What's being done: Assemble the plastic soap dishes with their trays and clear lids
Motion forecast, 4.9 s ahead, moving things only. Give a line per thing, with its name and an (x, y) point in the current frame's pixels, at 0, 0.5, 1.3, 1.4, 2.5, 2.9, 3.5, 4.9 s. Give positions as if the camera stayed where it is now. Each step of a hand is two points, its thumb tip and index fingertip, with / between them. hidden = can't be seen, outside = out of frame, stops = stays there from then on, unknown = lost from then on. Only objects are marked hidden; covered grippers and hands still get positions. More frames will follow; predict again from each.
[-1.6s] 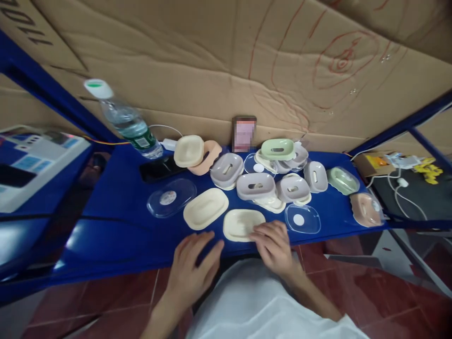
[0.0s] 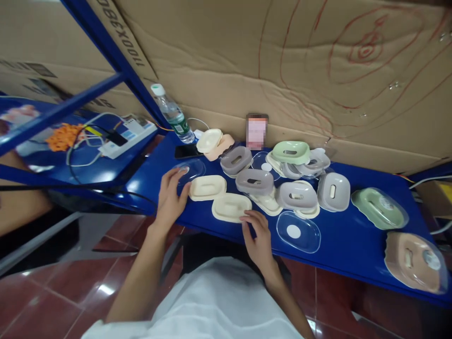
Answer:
cream oval tray: (232, 207) (228, 207) (223, 211) (223, 211) hidden hidden hidden hidden
gray slotted soap dish: (254, 182) (254, 182) (254, 182) (253, 180) (229, 215) (228, 213) (213, 210) (219, 210)
clear lid with round sticker: (187, 172) (186, 169) (183, 176) (183, 176) (183, 176) (183, 176) (186, 181) (219, 210)
left hand: (189, 184)/(187, 171) (181, 181)/(178, 170) (175, 192)/(174, 183) (180, 202)/(183, 193) (218, 241)/(221, 222) (193, 204)/(193, 184) (183, 192)/(179, 181) (215, 230)/(213, 214)
right hand: (246, 222)/(240, 219) (239, 224)/(234, 217) (253, 209)/(242, 198) (255, 195)/(251, 183) (238, 229)/(224, 222) (236, 228)/(223, 219) (224, 226)/(221, 208) (235, 229)/(232, 206)

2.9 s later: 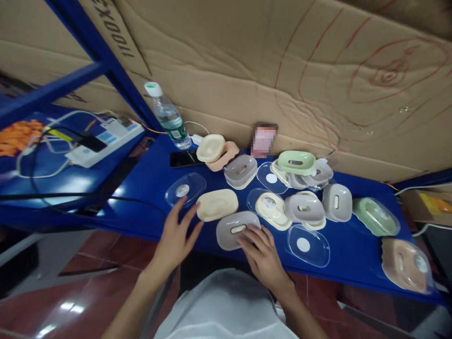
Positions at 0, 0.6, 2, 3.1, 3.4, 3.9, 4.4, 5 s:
gray slotted soap dish: (304, 207) (304, 207) (304, 207) (304, 207) (304, 207) (304, 207) (303, 202) (220, 224)
gray slotted soap dish: (238, 230) (224, 230) (233, 231) (362, 248) (355, 237) (354, 241) stops
clear lid with round sticker: (185, 190) (190, 196) (233, 231) (363, 246) (356, 235) stops
left hand: (200, 223)/(200, 202) (187, 211)/(181, 196) (226, 250)/(226, 235) (211, 219)/(214, 207) (211, 219)/(213, 212) (207, 219)/(209, 215) (207, 219)/(208, 215) (206, 244)/(203, 226)
right hand: (249, 247)/(235, 238) (236, 245)/(232, 226) (247, 247)/(245, 225) (347, 257)/(386, 257) (345, 246)/(383, 244) (337, 241)/(336, 231) (304, 217)/(301, 206) (217, 245)/(210, 236)

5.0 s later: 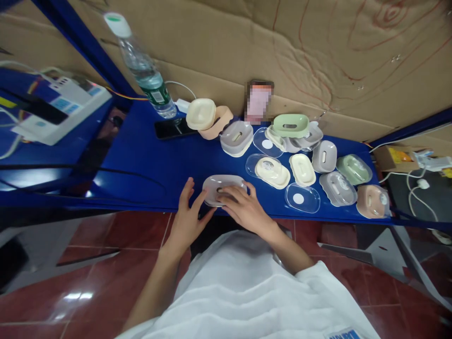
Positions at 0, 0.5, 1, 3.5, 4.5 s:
gray slotted soap dish: (224, 189) (223, 188) (234, 186) (355, 147) (358, 147)
clear lid with round sticker: (263, 167) (261, 167) (235, 186) (356, 145) (359, 145)
cream oval tray: (273, 172) (273, 172) (273, 172) (273, 172) (246, 182)
clear lid with round sticker: (302, 199) (302, 199) (302, 199) (302, 199) (306, 190)
left hand: (213, 208)/(209, 189) (212, 202)/(216, 192) (223, 202)/(224, 182) (224, 193)/(228, 186) (232, 198)/(237, 193)
right hand: (225, 206)/(216, 200) (259, 171)/(258, 159) (238, 201)/(238, 176) (362, 149)/(366, 145) (293, 191)/(295, 178)

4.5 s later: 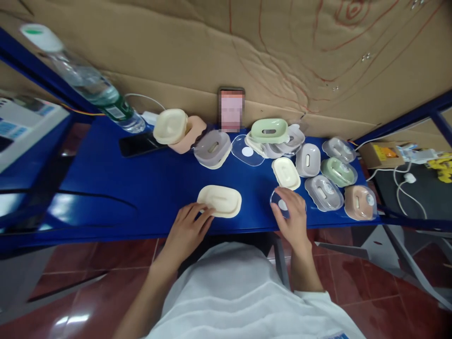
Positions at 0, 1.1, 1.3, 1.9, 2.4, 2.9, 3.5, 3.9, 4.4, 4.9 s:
cream oval tray: (219, 201) (244, 176) stops
cream oval tray: (286, 173) (281, 169) (270, 171) (215, 239) (224, 244) (227, 248) (240, 209) (238, 223) hidden hidden
gray slotted soap dish: (212, 147) (215, 156) (212, 161) (175, 173) (189, 188) (196, 197) (216, 204) (236, 208) (238, 211) (231, 212)
left hand: (210, 216)/(215, 210) (211, 170)/(210, 163) (206, 176)/(203, 169) (169, 202)/(160, 195) (173, 221)/(171, 212) (180, 226)/(179, 217) (199, 230)/(203, 223) (221, 229)/(226, 222) (223, 229)/(227, 226) (216, 227)/(220, 222)
right hand: (274, 204)/(274, 190) (274, 173)/(273, 171) (268, 178)/(266, 173) (218, 262)/(210, 257) (219, 271)/(210, 262) (224, 269)/(215, 261) (243, 229)/(237, 217) (252, 228)/(246, 217) (253, 226)/(244, 220) (282, 222)/(277, 218)

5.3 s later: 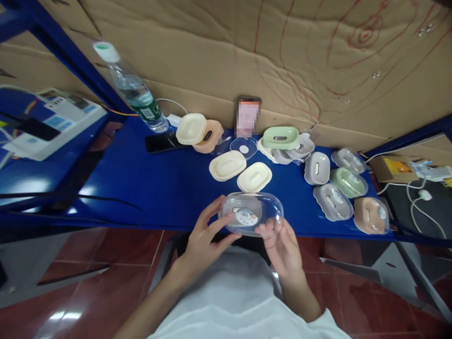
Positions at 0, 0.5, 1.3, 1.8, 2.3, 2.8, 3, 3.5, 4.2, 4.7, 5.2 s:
gray slotted soap dish: (242, 212) (240, 212) (240, 209) (241, 213) (243, 212) (242, 213) (242, 211) (374, 178) (364, 168) stops
cream oval tray: (227, 166) (227, 166) (227, 166) (227, 166) (227, 166) (227, 166) (227, 166) (227, 166) (227, 166) (218, 174) (205, 180)
clear lid with round sticker: (251, 215) (240, 210) (241, 207) (241, 211) (243, 210) (242, 211) (243, 209) (376, 176) (366, 166) stops
left hand: (235, 231)/(233, 215) (227, 228)/(229, 211) (227, 224)/(230, 208) (228, 227)/(230, 211) (230, 226)/(232, 212) (229, 226)/(232, 210) (228, 224)/(230, 203) (225, 216)/(231, 202) (221, 209)/(228, 202) (213, 195)/(216, 186) (223, 206)/(231, 194)
right hand: (279, 226)/(262, 221) (251, 233)/(248, 216) (252, 226)/(248, 210) (249, 230)/(257, 200) (249, 231)/(257, 198) (247, 232)/(255, 197) (247, 231)/(252, 198) (360, 188)/(401, 180) (352, 174)/(389, 169) (256, 203)/(253, 184) (280, 150)/(278, 138)

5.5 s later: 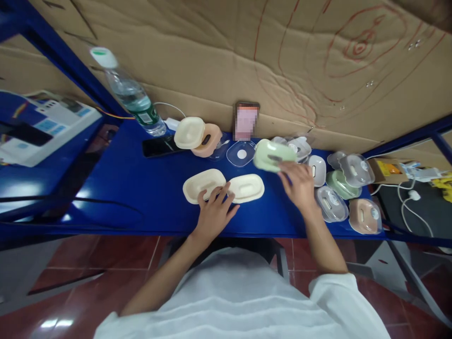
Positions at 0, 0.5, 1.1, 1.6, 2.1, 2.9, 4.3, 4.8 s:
cream oval tray: (204, 186) (204, 186) (204, 186) (204, 186) (204, 186) (204, 186) (233, 230) (228, 206)
green slotted soap dish: (275, 156) (242, 197) (241, 200) (240, 202) (244, 200) (242, 202) (210, 179) (191, 182)
clear lid with round sticker: (241, 153) (241, 153) (240, 156) (251, 205) (237, 215) (243, 200) (210, 177) (191, 180)
left hand: (235, 204)/(237, 196) (229, 213)/(232, 200) (230, 215)/(230, 204) (229, 216)/(229, 199) (231, 215)/(233, 199) (231, 216)/(230, 199) (218, 249)/(235, 246) (225, 222)/(231, 218)
right hand: (279, 174)/(274, 166) (253, 213)/(241, 208) (238, 168)/(238, 168) (269, 196)/(267, 187) (247, 219)/(238, 208) (244, 219)/(236, 204) (212, 197)/(205, 176) (271, 172)/(277, 157)

